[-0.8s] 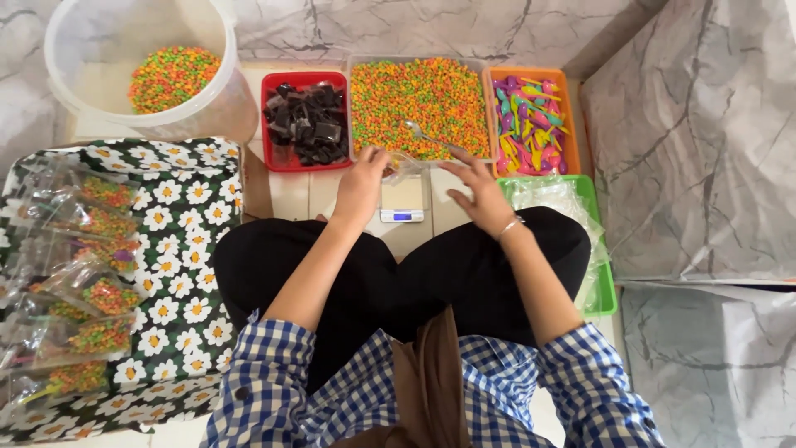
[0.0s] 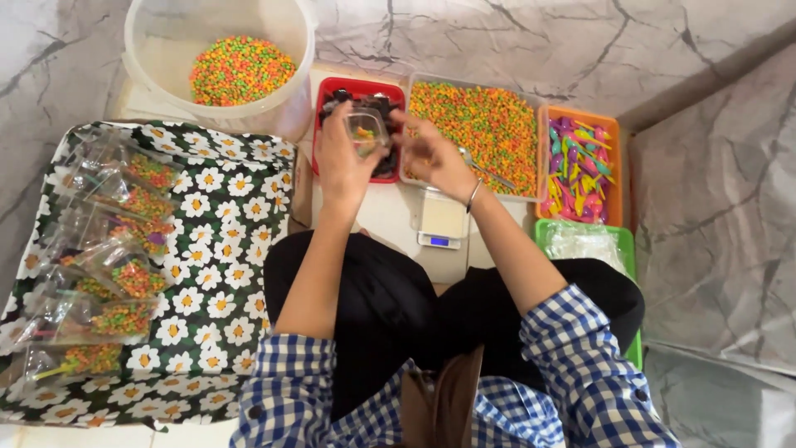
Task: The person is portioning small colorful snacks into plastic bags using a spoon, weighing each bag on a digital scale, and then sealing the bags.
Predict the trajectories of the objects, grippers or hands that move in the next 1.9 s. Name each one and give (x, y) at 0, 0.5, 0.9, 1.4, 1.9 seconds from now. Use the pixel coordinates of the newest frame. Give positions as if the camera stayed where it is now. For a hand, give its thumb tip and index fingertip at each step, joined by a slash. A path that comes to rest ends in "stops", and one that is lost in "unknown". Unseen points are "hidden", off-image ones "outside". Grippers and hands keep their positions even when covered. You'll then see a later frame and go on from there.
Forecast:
clear plastic bag of colorful snacks: (363, 132) (328, 107) (324, 103) (324, 102) (333, 102)
left hand: (387, 156)/(349, 103) (343, 115)/(322, 87) (345, 108)/(318, 86) (343, 103)/(316, 82) (353, 105)/(326, 87)
right hand: (408, 164)/(398, 113) (410, 132)/(408, 127) (393, 134)/(386, 129) (381, 123)/(386, 109) (393, 107)/(396, 100)

